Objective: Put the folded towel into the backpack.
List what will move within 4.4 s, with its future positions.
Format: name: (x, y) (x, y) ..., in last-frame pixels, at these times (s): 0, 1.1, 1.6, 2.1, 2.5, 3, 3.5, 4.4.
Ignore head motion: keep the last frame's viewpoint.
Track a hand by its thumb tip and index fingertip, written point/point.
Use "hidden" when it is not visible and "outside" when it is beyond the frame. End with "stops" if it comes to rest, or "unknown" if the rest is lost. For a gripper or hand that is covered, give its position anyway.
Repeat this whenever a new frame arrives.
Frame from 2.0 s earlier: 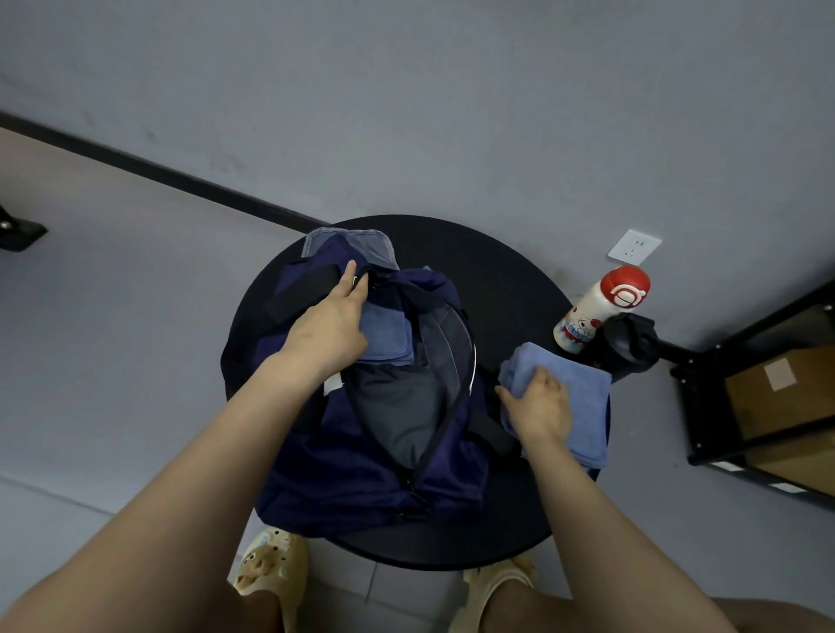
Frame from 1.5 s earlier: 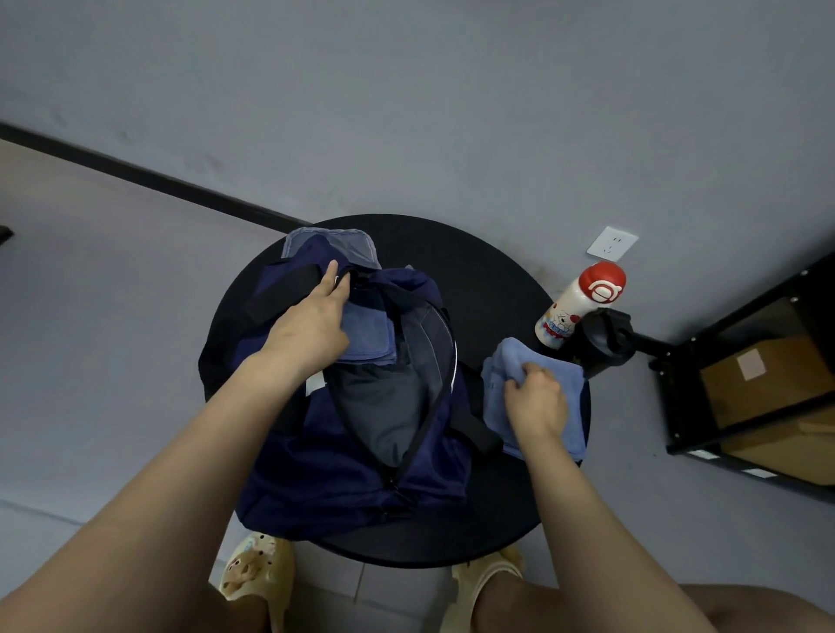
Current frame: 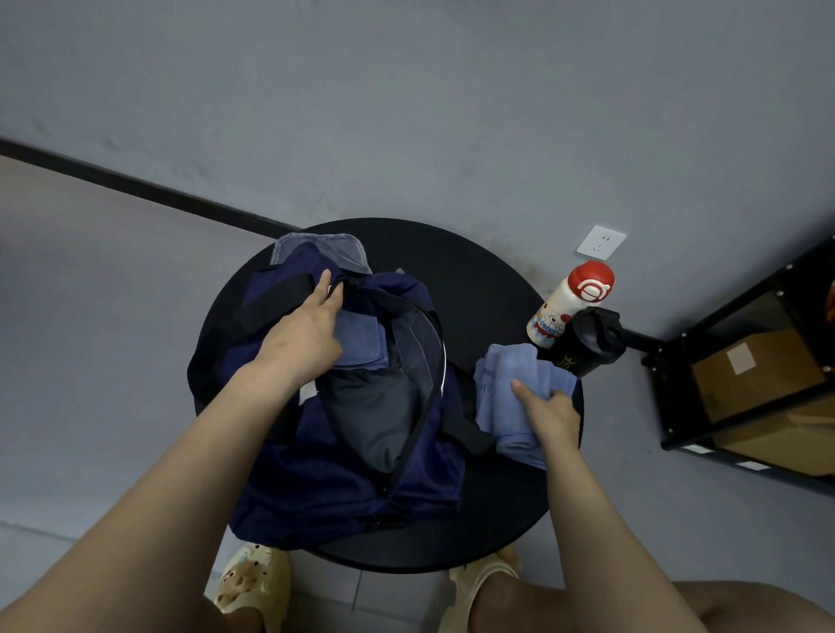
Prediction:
navy blue backpack: (337, 402) (331, 403) (330, 393) (324, 388) (323, 388) (324, 388) stops
folded blue towel: (526, 394) (368, 329) (329, 309) (326, 320) (342, 321) (339, 318) (331, 315) (331, 315)
left hand: (314, 334)/(335, 275) (294, 333)/(314, 265) (276, 327)/(299, 248) (269, 328)/(294, 250) (269, 328)/(293, 250) (269, 330)/(296, 251) (261, 323)/(291, 247) (260, 317)/(285, 243)
right hand: (516, 380)/(541, 392) (381, 329)/(386, 305) (340, 303)/(350, 298) (335, 314)/(351, 287) (309, 367)/(312, 315) (298, 351)/(301, 309) (370, 304)/(358, 276) (359, 266)/(360, 233)

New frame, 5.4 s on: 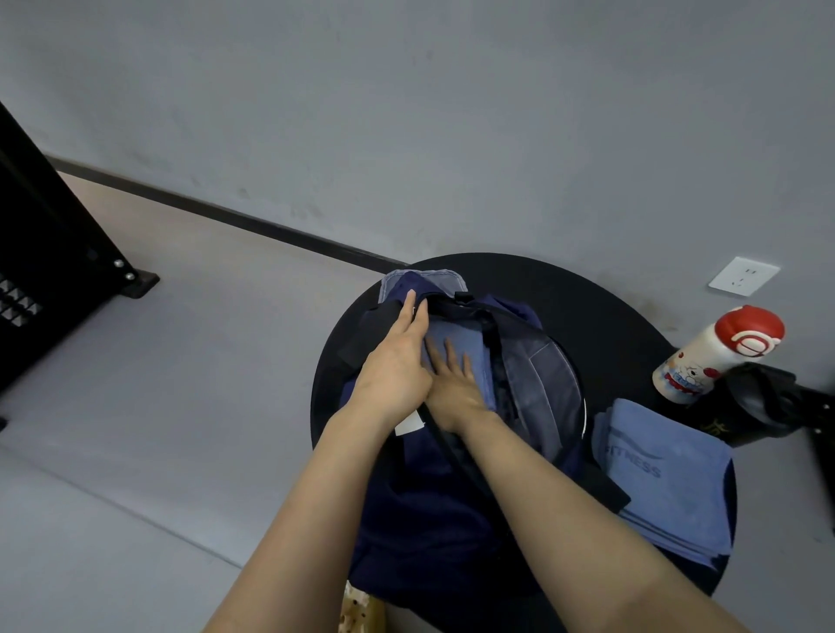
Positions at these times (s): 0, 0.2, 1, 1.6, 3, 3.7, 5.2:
navy blue backpack: (446, 446) (446, 448) (451, 457) (456, 459) (455, 457) (455, 456) (463, 461)
folded blue towel with lettering: (667, 474) (667, 474) (667, 474) (680, 478) (668, 479) (667, 483) (600, 400)
left hand: (403, 371)/(422, 295) (401, 370)/(420, 296) (413, 382)/(435, 308) (427, 393)/(453, 323) (433, 390)/(460, 325) (433, 391)/(462, 325) (419, 387)/(445, 314)
right hand: (412, 386)/(412, 343) (406, 393)/(409, 350) (487, 374)/(498, 330) (608, 436)/(642, 424) (665, 472)/(706, 467) (652, 472)/(673, 480) (601, 385)/(615, 354)

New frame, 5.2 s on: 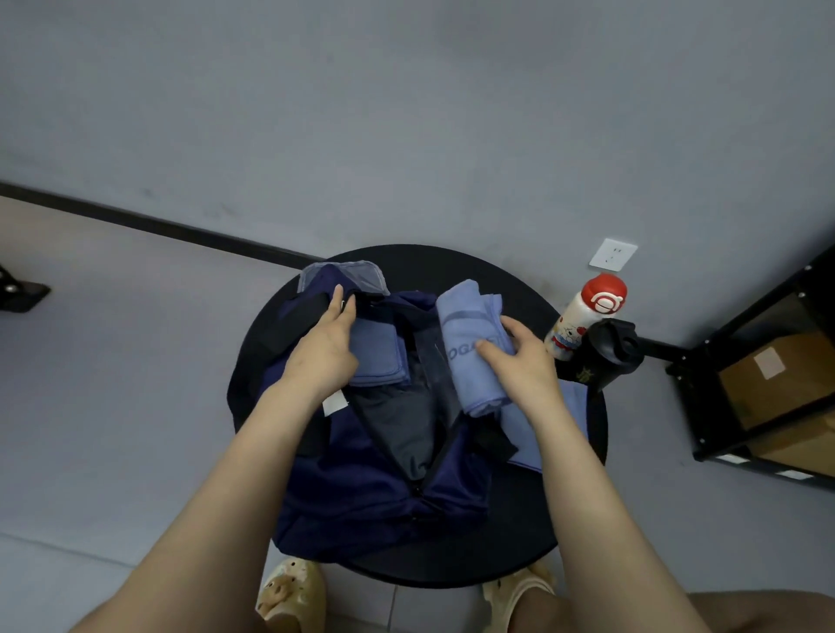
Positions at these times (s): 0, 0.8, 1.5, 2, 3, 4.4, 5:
navy blue backpack: (372, 418) (356, 411) (351, 409) (354, 408) (344, 398) (352, 397) (352, 411)
folded blue towel with lettering: (474, 347) (354, 334) (359, 335) (349, 336) (353, 330) (362, 333) (360, 329)
left hand: (327, 356)/(348, 291) (308, 351)/(322, 276) (295, 353)/(314, 277) (291, 348)/(312, 276) (276, 337)/(290, 260) (295, 345)/(308, 269) (306, 347)/(323, 279)
right hand: (480, 339)/(492, 314) (361, 330)/(368, 318) (327, 368)/(329, 334) (378, 313)/(386, 280) (316, 355)/(316, 325) (314, 366)/(320, 328) (337, 345)/(347, 312)

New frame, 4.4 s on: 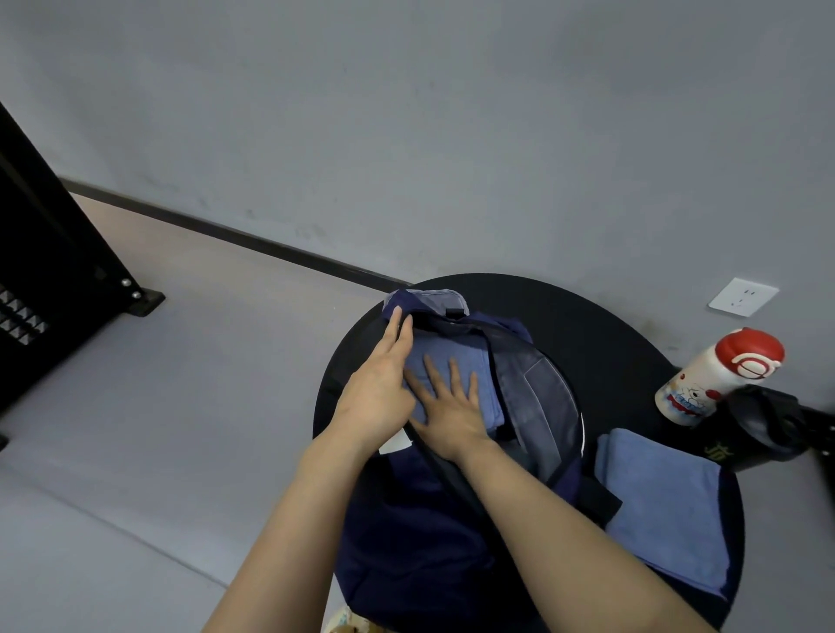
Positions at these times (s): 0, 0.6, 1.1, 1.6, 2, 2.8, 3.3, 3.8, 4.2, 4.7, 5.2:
navy blue backpack: (446, 459) (445, 475) (453, 475) stops
folded blue towel with lettering: (451, 376) (452, 373) (465, 395) stops
folded blue towel: (663, 505) (663, 505) (663, 505) (667, 504) (666, 521) (676, 498) (669, 528) (668, 529) (660, 531) (664, 530) (669, 531)
left hand: (389, 393)/(407, 311) (401, 397)/(422, 322) (408, 402)/(438, 331) (410, 403)/(441, 334) (415, 404)/(444, 335) (422, 404)/(455, 337) (425, 405)/(459, 340) stops
right hand: (400, 409)/(407, 366) (430, 393)/(440, 355) (621, 435)/(615, 426) (617, 496)/(638, 464) (611, 515)/(645, 479) (679, 509)/(683, 485) (670, 509)/(677, 502) (665, 507)/(689, 494) (637, 513)/(651, 510) (646, 508)/(656, 498) (653, 510)/(663, 512)

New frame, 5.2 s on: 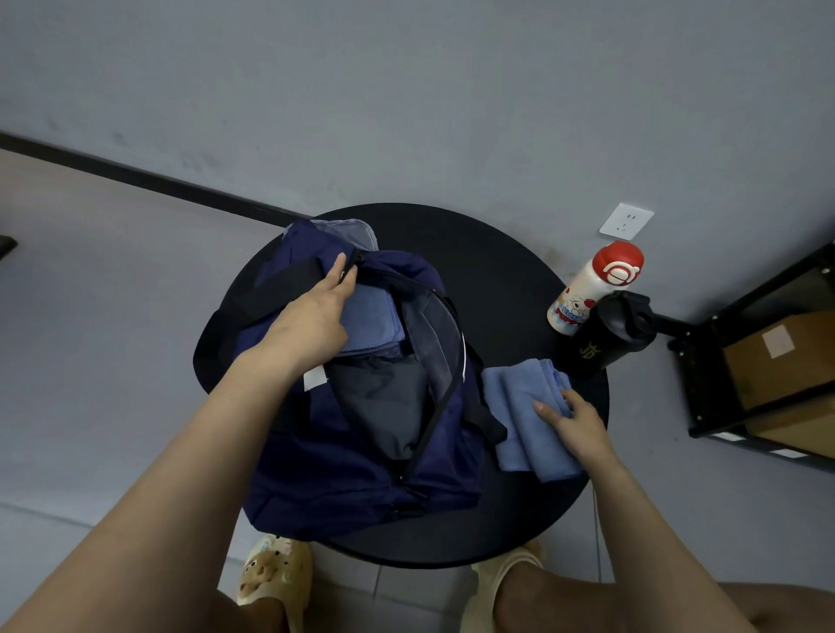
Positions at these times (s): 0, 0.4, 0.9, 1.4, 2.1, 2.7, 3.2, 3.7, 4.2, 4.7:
navy blue backpack: (348, 389) (347, 390) (345, 392) (348, 391) (351, 393) (341, 387) (341, 386) (351, 374) (335, 375) (333, 377)
folded blue towel: (544, 418) (555, 409) (560, 421) (527, 434) (537, 365) (368, 319) (341, 309) (341, 309) (341, 302) (343, 302)
left hand: (315, 324)/(351, 260) (315, 321)/(348, 257) (305, 323)/(341, 256) (311, 323)/(347, 258) (305, 319)/(334, 248) (282, 304)/(300, 224) (267, 304)/(287, 225) (255, 288)/(273, 204) (252, 295)/(270, 210) (250, 303)/(270, 212)
right hand: (534, 404)/(542, 405) (552, 390)/(558, 391) (560, 403)/(566, 402) (515, 414)/(522, 411) (545, 352)/(546, 339) (367, 301)/(375, 297) (375, 264)/(395, 253) (436, 201)/(426, 198) (291, 323)/(300, 279) (278, 316)/(288, 276)

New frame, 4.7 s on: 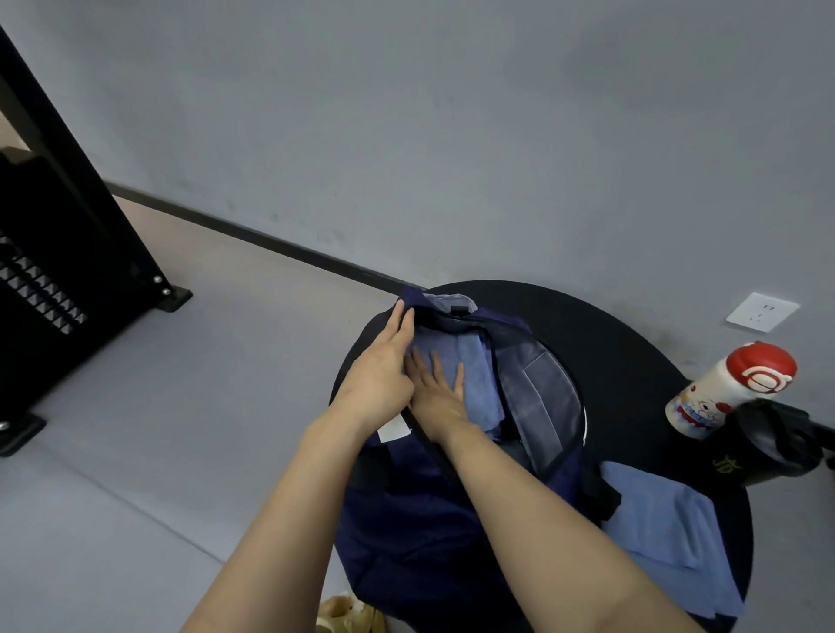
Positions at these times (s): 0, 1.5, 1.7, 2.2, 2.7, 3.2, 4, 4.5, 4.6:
navy blue backpack: (451, 459) (458, 475) (458, 474) (458, 471) (457, 468) (456, 467) (459, 473) stops
folded blue towel: (457, 381) (492, 417) stops
folded blue towel: (671, 535) (671, 535) (674, 540) (674, 540) (660, 549) (665, 550) (650, 499) (555, 429) (524, 422)
left hand: (386, 381)/(411, 303) (435, 409)/(460, 344) (434, 407)/(458, 344) (434, 407)/(459, 347) (435, 407)/(462, 347) (436, 408)/(462, 348) (425, 402)/(452, 339) (410, 399)/(436, 328) (408, 398)/(433, 326)
right hand: (397, 388)/(408, 351) (647, 451)/(635, 430) (612, 496)/(631, 484) (618, 522)/(638, 498) (641, 526)/(652, 496) (640, 530)/(685, 514) (642, 485)/(655, 480) (550, 416)/(580, 375) (518, 408)/(547, 363)

